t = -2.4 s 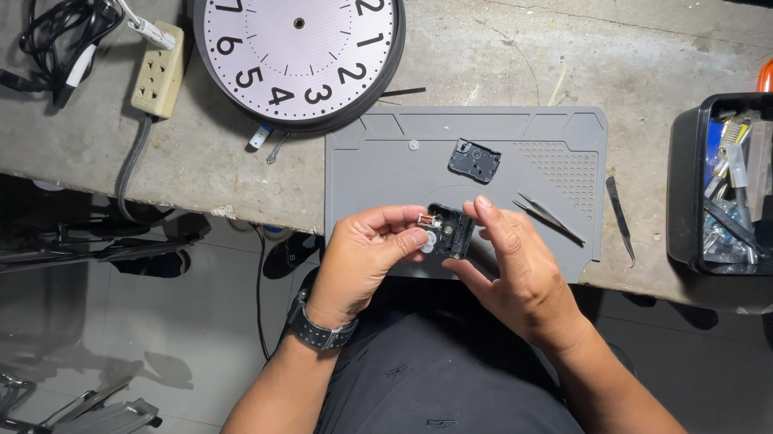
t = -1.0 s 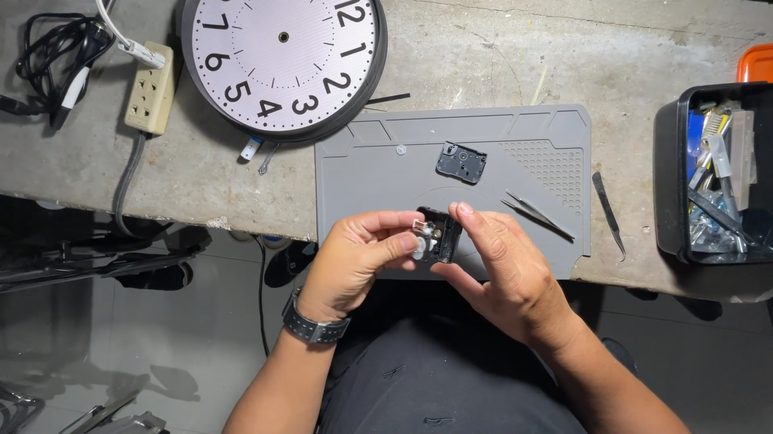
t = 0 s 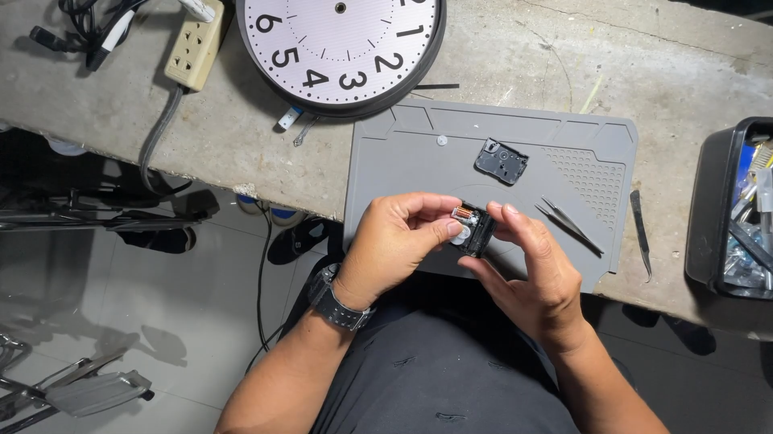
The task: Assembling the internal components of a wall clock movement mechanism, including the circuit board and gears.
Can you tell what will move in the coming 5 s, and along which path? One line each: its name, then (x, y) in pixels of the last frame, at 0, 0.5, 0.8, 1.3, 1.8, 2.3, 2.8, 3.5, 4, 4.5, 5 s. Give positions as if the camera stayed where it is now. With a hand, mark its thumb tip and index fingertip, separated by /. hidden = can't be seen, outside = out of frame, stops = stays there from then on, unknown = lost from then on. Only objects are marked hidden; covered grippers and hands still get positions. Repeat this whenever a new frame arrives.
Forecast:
circuit board assembly with copper coil and gears: (463, 224) (451, 225) (425, 225) (397, 223) (453, 227) (458, 230) (459, 228) (458, 232) (457, 234) (460, 233) (467, 235)
left hand: (462, 224)/(461, 201) (450, 222)/(453, 201) (419, 219)/(435, 209) (393, 216)/(419, 205) (452, 224)/(451, 204) (459, 230)/(457, 209) (457, 229)/(456, 208) (457, 233)/(456, 210) (451, 236)/(451, 213) (453, 234)/(451, 203) (462, 241)/(461, 208)
right hand: (463, 252)/(506, 204) (466, 252)/(510, 205) (467, 258)/(512, 208) (471, 262)/(506, 211) (467, 258)/(499, 210) (466, 259)/(492, 212) (465, 259)/(496, 216) (463, 265)/(494, 222) (462, 265)/(491, 225) (462, 267)/(494, 227) (467, 263)/(483, 227)

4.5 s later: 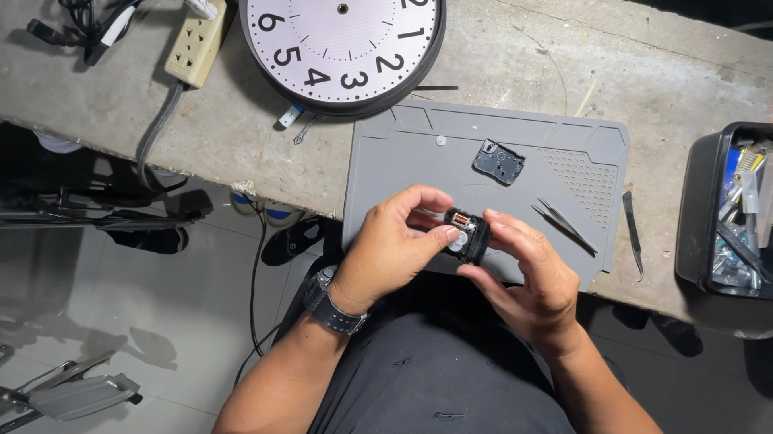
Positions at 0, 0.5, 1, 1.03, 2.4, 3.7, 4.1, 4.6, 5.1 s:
left hand: (453, 231)/(450, 201) (462, 238)/(460, 206) (464, 239)/(463, 206) (464, 239)/(463, 206) (465, 228)/(469, 205) (466, 231)/(475, 214) (464, 230)/(473, 215) (463, 227)/(472, 212) (462, 226)/(467, 195)
right hand: (462, 263)/(495, 223) (467, 259)/(483, 223) (470, 259)/(485, 217) (470, 258)/(486, 217) (471, 252)/(488, 209) (471, 257)/(479, 224) (474, 258)/(479, 228) (472, 256)/(479, 223) (465, 263)/(490, 203)

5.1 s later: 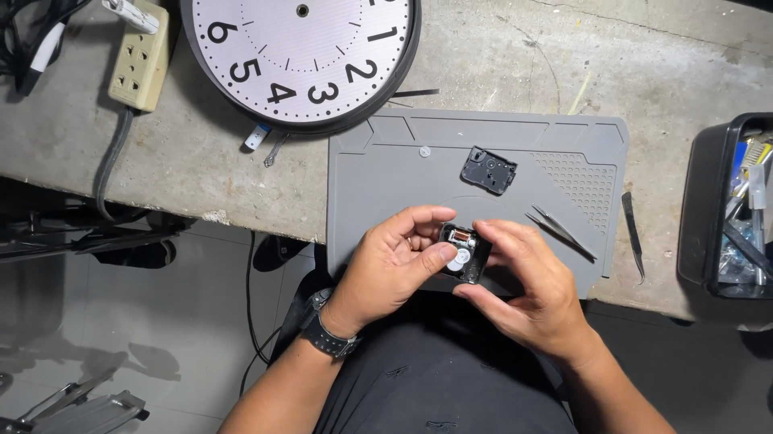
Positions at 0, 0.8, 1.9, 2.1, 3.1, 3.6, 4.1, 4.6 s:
black clock movement housing: (463, 253) (466, 260) (460, 252) (463, 247) (405, 237) (392, 228) (419, 241) (468, 263)
circuit board assembly with copper coil and gears: (459, 247) (466, 248) (459, 242) (462, 242) (406, 232) (393, 223) (423, 237) (474, 264)
small white plastic gear: (425, 152) (425, 152) (425, 152) (425, 152) (425, 152) (449, 172) (477, 195) (513, 233)
left hand: (452, 252)/(455, 216) (472, 256)/(466, 224) (464, 249)/(454, 216) (469, 268)/(455, 211) (409, 240)/(398, 200) (392, 233)/(383, 192) (423, 247)/(420, 200) (473, 275)/(468, 225)
right hand: (457, 290)/(480, 226) (463, 292)/(491, 234) (460, 280)/(482, 227) (467, 274)/(485, 221) (466, 205)/(457, 189) (423, 146)/(422, 146) (482, 188)/(470, 197) (526, 228)/(517, 234)

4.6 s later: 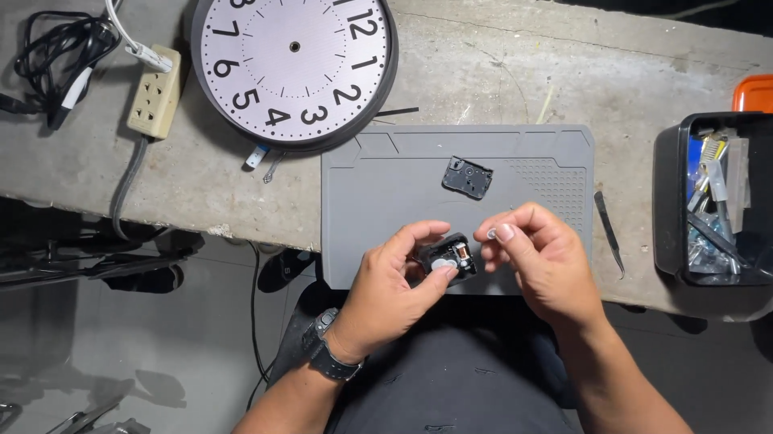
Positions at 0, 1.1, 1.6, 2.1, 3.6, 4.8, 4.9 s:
black clock movement housing: (447, 259) (437, 235) (441, 239) (447, 242) (453, 249) (443, 254) (443, 254)
circuit board assembly with copper coil and gears: (453, 259) (443, 235) (447, 236) (451, 239) (455, 243) (449, 248) (449, 248)
small white plastic gear: (492, 233) (476, 234) (475, 233) (481, 234) (478, 244) (474, 250) (474, 249)
left hand: (452, 270)/(446, 225) (443, 248)/(427, 198) (444, 248)/(442, 214) (447, 265)/(451, 215) (447, 259)/(451, 227) (413, 247)/(447, 225) (412, 246)/(443, 222)
right hand: (500, 225)/(493, 233) (484, 225)/(478, 232) (484, 225)/(478, 234) (489, 227)/(485, 238) (489, 237)/(484, 243) (487, 243)/(480, 249) (486, 241)/(479, 247)

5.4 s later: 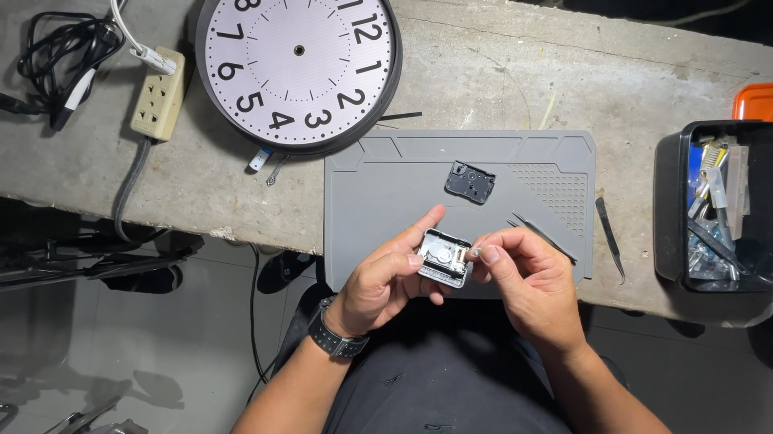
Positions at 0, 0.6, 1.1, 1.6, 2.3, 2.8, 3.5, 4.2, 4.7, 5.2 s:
black clock movement housing: (444, 258) (452, 260) (455, 247) (443, 243) (434, 248) (438, 250) (439, 254) (436, 244) (434, 242) (418, 230)
circuit board assembly with copper coil and gears: (449, 256) (457, 258) (460, 248) (447, 244) (434, 242) (436, 244) (436, 250) (435, 239) (433, 237) (415, 225)
small white plastic gear: (475, 252) (481, 252) (473, 251) (459, 246) (453, 243) (464, 250) (468, 250) (476, 237) stops
left hand: (417, 264)/(440, 214) (435, 282)/(445, 212) (459, 286)/(442, 212) (452, 276)/(436, 210) (455, 273)/(426, 224) (460, 281)/(423, 214) (453, 280)/(433, 232) (447, 271)/(432, 209) (448, 271)/(429, 208) (436, 258)/(409, 202)
right hand: (485, 245)/(479, 252) (492, 248)/(485, 253) (487, 250)/(480, 251) (473, 245)/(464, 244) (466, 243)/(459, 246) (478, 249)/(469, 251) (481, 248)/(473, 250) (488, 233)/(481, 238) stops

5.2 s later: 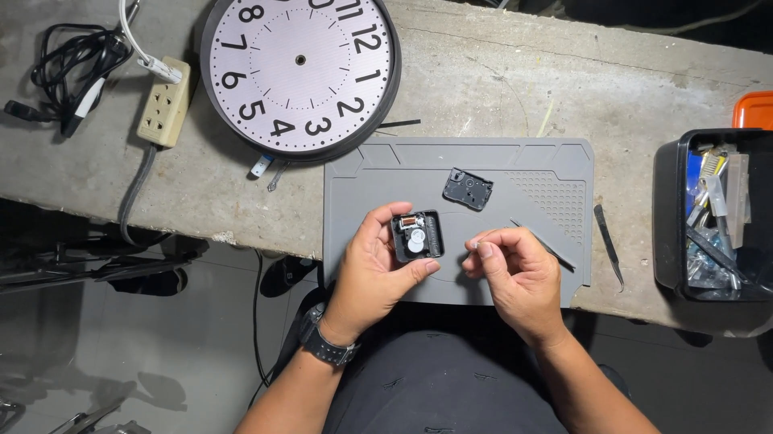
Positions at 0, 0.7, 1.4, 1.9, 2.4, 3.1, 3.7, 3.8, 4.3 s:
black clock movement housing: (417, 236) (434, 237) (438, 239) (440, 239) (444, 239) (443, 239) (444, 239) (442, 238) (437, 228)
circuit board assembly with copper coil and gears: (413, 231) (430, 232) (435, 235) (437, 235) (440, 236) (440, 236) (440, 235) (440, 236) (432, 220)
left hand: (434, 264)/(407, 209) (450, 271)/(433, 204) (449, 275)/(441, 214) (449, 270)/(440, 212) (455, 266)/(439, 214) (454, 264)/(438, 212) (453, 263)/(442, 213) (452, 262)/(445, 216) (464, 262)/(461, 234)
right hand: (484, 241)/(479, 247) (491, 239)/(485, 246) (492, 237)/(488, 243) (489, 240)/(483, 249) (479, 245)/(477, 256) (478, 243)/(474, 256) (480, 242)/(478, 260) stops

